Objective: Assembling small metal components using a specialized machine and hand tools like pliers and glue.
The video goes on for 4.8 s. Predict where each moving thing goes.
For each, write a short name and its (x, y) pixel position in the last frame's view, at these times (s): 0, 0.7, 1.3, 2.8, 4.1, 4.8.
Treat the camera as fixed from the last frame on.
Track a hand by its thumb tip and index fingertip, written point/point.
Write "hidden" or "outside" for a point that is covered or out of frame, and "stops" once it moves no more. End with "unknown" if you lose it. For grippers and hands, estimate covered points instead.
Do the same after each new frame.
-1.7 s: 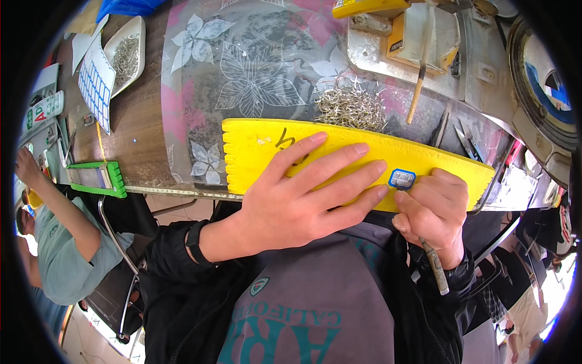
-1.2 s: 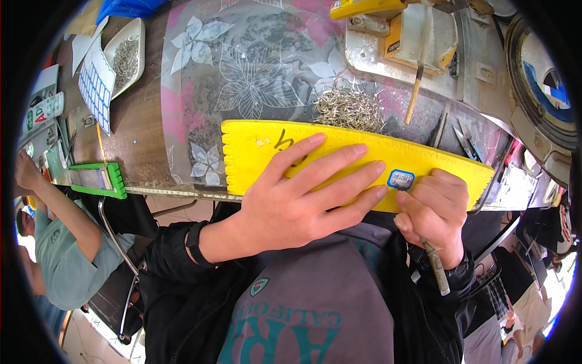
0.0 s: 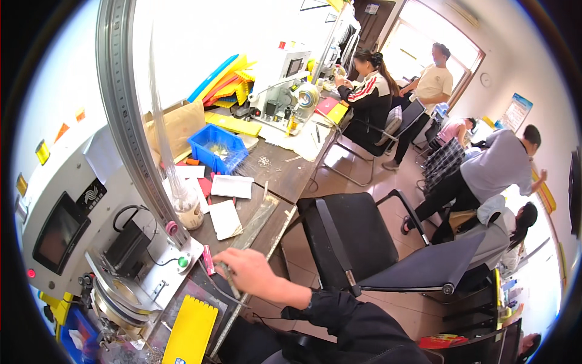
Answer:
yellow notched plastic board: (185, 350) (205, 339) (245, 288) (270, 243) (268, 248) (267, 243)
worn grey pen: (229, 278) (222, 219) (210, 227) stops
flat grey metal bar: (255, 226) (255, 226) (255, 226) (263, 231) stops
left hand: outside outside/(175, 363) (246, 338)/(207, 310) (249, 269)/(240, 247) (246, 277)/(236, 252) (249, 290)/(234, 246)
right hand: (223, 268)/(217, 263) (232, 217)/(225, 206) (278, 320)/(263, 311) (270, 246)/(266, 256) (269, 246)/(263, 253) (270, 246)/(268, 257)

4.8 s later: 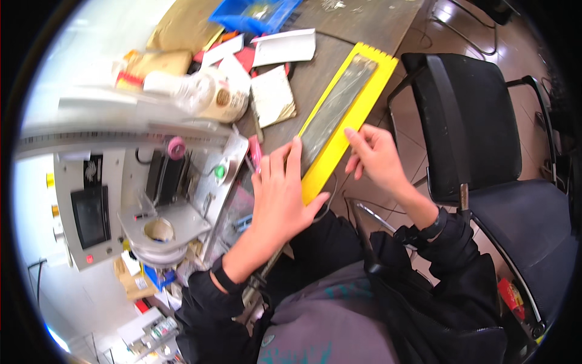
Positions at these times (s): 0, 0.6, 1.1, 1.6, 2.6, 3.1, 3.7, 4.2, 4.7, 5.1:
yellow notched plastic board: (344, 127) (331, 148) (339, 132) (331, 146) (322, 143) stops
flat grey metal bar: (332, 114) (325, 124) (328, 117) (309, 144) (311, 137) stops
left hand: (315, 196)/(289, 139) (308, 204)/(282, 165) (314, 196)/(285, 162) (302, 232)/(275, 205) (215, 298)/(212, 295) (210, 302)/(208, 299) (227, 298)/(226, 297) (241, 292)/(238, 292) (238, 295)/(234, 294) (244, 291)/(239, 293)
right hand: (348, 131)/(348, 148) (296, 251)/(298, 242) (326, 220)/(331, 212) (325, 228)/(330, 228) unknown

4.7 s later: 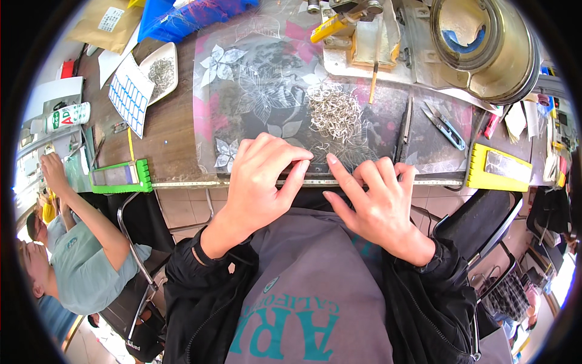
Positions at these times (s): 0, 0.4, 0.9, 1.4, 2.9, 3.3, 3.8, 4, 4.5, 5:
left hand: (304, 162)/(306, 159) (312, 164)/(310, 162) (294, 137)/(295, 135) (295, 99)/(301, 79) (277, 98)/(281, 92) (291, 102)/(295, 97) (506, 234)/(508, 156) (434, 353)/(455, 316) (261, 212)/(265, 221) (155, 161)/(159, 169)
right hand: (337, 194)/(332, 159) (349, 178)/(343, 145) (396, 164)/(395, 153) (567, 170)/(569, 165) unknown

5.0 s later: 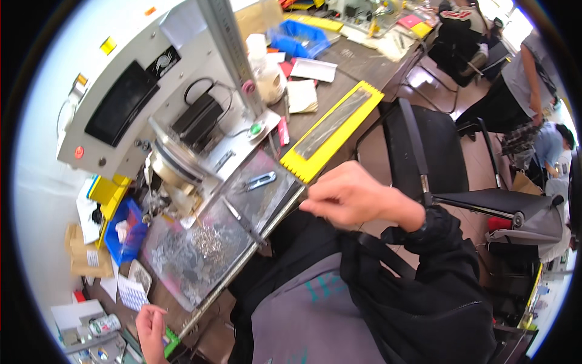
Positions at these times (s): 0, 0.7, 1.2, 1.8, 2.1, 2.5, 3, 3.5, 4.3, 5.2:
left hand: (157, 311)/(162, 315) (170, 267)/(176, 268) (194, 257)/(197, 254) (136, 214)/(138, 202) (158, 202)/(153, 187) (159, 201)/(154, 187) (157, 204)/(152, 192) (147, 222)/(144, 217) (154, 239)/(148, 228) (152, 234)/(158, 231)
right hand: (309, 208)/(330, 204) (316, 177)/(304, 163) (220, 246)/(210, 226) (208, 145)/(209, 146) (210, 163)/(201, 146) (205, 166)/(195, 154) (204, 166)/(193, 155) (209, 149)/(213, 149) (232, 121)/(240, 119) (281, 74)/(299, 85)

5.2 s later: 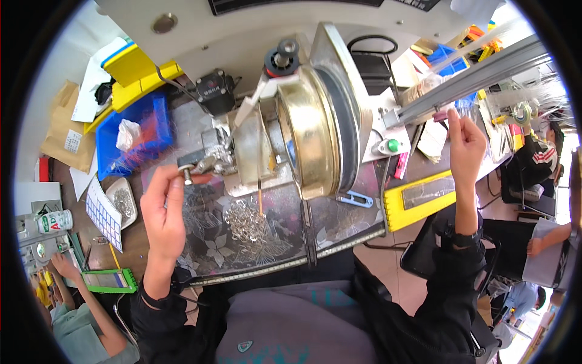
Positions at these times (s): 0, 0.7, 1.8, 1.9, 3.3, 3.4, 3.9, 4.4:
thin wooden glue stick: (260, 189) (260, 189) hidden hidden hidden hidden (256, 161) (293, 204)
left hand: (176, 178)/(186, 174) (181, 177)/(186, 169) (218, 214)/(229, 206) (225, 227)/(236, 218) (201, 157)/(204, 147) (206, 216)/(211, 207) (231, 218)/(240, 216) (239, 225)/(244, 221)
right hand: (451, 112)/(453, 135) (421, 141)/(420, 152) (271, 229)/(267, 232) (268, 213)/(260, 217) (256, 166)/(255, 148) (258, 188)/(255, 164) (270, 205)/(247, 188) (323, 282)/(332, 274)

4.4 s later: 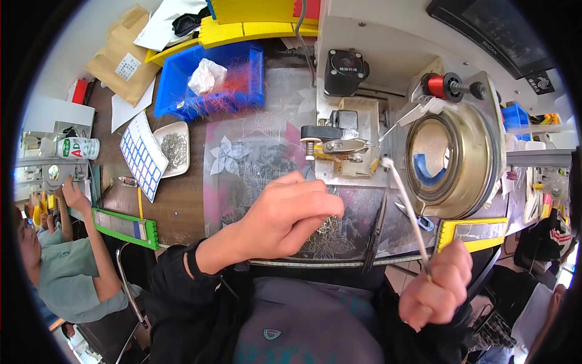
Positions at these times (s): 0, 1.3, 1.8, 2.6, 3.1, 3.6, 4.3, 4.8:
thin wooden glue stick: (410, 216) (349, 191) stops
left hand: (323, 216)/(337, 215) (318, 215)/(331, 215) (317, 213)/(332, 213) (316, 213)/(327, 212) (325, 217)/(337, 219) (320, 210)/(332, 212) (314, 200)/(326, 203) (304, 201)/(312, 203)
right hand: (404, 292)/(412, 286) (371, 233)/(377, 232) (426, 221)/(427, 223) (426, 219)/(427, 222) (420, 216)/(422, 220) (420, 214)/(420, 219) (418, 214)/(420, 218) (411, 219)/(413, 221)

